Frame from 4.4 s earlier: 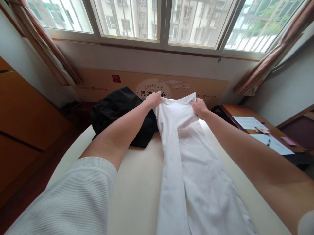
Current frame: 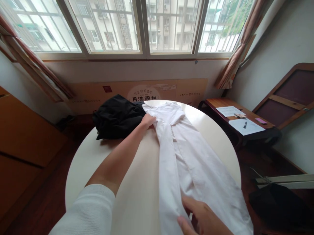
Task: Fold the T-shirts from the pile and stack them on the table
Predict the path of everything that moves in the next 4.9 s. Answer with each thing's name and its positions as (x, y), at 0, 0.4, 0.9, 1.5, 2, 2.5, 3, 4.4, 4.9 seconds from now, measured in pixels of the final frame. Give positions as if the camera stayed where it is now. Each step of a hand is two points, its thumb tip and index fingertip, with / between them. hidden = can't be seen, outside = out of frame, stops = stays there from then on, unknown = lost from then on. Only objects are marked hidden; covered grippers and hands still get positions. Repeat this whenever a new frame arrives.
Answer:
white T-shirt: (191, 163) (191, 160) (189, 160) (188, 161) (181, 146) (180, 144) (179, 143) (179, 143) (178, 149)
left hand: (157, 118)/(155, 119) (152, 110)/(148, 106) unknown

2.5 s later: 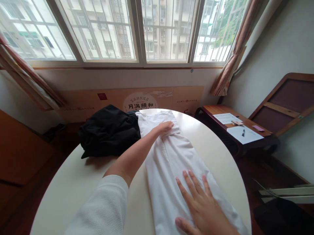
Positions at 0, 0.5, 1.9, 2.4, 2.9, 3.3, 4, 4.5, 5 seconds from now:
white T-shirt: (177, 168) (176, 165) (176, 165) (175, 177) (173, 198) (177, 188) (171, 149) (171, 150) (170, 147)
right hand: (176, 220)/(176, 180) (184, 214)/(181, 189) (183, 208)/(178, 182) unknown

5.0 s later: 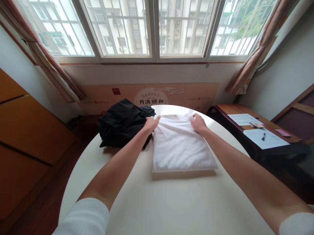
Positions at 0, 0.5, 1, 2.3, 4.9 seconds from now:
white T-shirt: (182, 144) (177, 147) (177, 144) (202, 141) (223, 172)
black T-shirt with pink lettering: (124, 124) (124, 124) (124, 124) (124, 124) (150, 147)
right hand: (192, 119)/(192, 118) (171, 126)/(175, 120) (176, 125)/(180, 117) (195, 133)/(197, 125) (192, 135)/(191, 131)

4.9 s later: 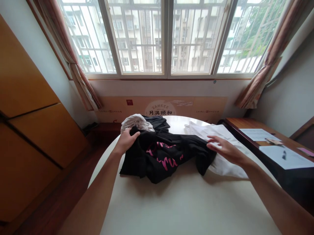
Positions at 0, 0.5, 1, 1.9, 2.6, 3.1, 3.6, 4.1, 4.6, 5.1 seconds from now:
black T-shirt with pink lettering: (164, 154) (182, 163) (181, 151) (176, 143) (180, 148) (177, 145) (180, 165) (181, 160) (186, 176) (184, 179)
left hand: (139, 133)/(136, 131) (143, 146)/(145, 140) (140, 124)/(139, 120) (142, 134)/(142, 138) (160, 169)/(163, 157) (159, 147)/(158, 150) (162, 152)/(158, 155) (159, 179)/(165, 171) (160, 178)/(165, 174) (141, 133)/(140, 134)
right hand: (208, 143)/(206, 139) (236, 141)/(227, 140) (224, 142)/(217, 136) unknown

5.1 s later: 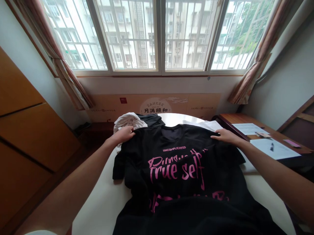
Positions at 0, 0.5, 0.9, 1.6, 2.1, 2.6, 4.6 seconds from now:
black T-shirt with pink lettering: (179, 176) (173, 170) (174, 171) (177, 172) (177, 172) (177, 172) (180, 170)
left hand: (135, 133)/(134, 134) (123, 108)/(119, 106) (151, 126)/(153, 124) (167, 131)/(165, 126) (170, 132)/(170, 125) (174, 129)/(171, 124) (174, 129)/(171, 124)
right hand: (211, 135)/(213, 133) (209, 121)/(211, 116) (198, 132)/(200, 133) (197, 132)/(200, 130) (196, 132)/(200, 130) (197, 132)/(200, 130) (221, 123)/(218, 117)

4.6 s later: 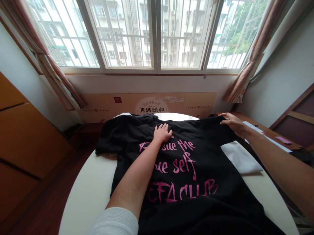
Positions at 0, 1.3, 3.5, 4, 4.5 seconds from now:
black T-shirt with pink lettering: (179, 173) (178, 174) hidden hidden (176, 199)
right hand: (220, 122)/(217, 116) (225, 115)/(225, 112) unknown

